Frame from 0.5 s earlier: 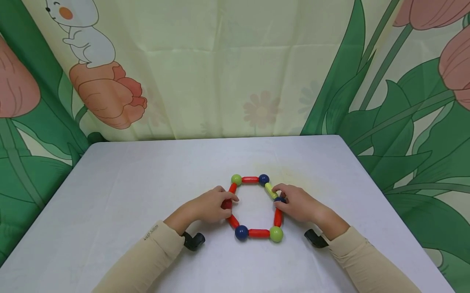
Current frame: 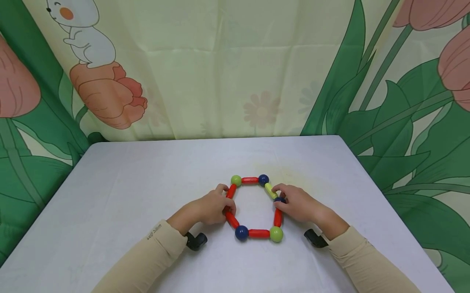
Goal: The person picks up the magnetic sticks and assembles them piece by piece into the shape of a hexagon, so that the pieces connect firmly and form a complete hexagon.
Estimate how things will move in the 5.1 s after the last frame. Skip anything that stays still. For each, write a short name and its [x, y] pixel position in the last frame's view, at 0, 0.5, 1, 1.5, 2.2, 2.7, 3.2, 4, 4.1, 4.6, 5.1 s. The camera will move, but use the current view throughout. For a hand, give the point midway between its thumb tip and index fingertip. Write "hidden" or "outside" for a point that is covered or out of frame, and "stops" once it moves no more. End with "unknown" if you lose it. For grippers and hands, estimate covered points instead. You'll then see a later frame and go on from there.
magnetic stick and ball hexagon: [254, 204] [253, 205] [253, 205] [251, 202] [242, 200] stops
left hand: [231, 219] [233, 215] [232, 207] [227, 204] [224, 196] [227, 195] [226, 196] [219, 198] [218, 198] stops
right hand: [276, 199] [276, 199] [276, 199] [276, 198] [266, 197] [267, 198] [264, 200] [265, 196] stops

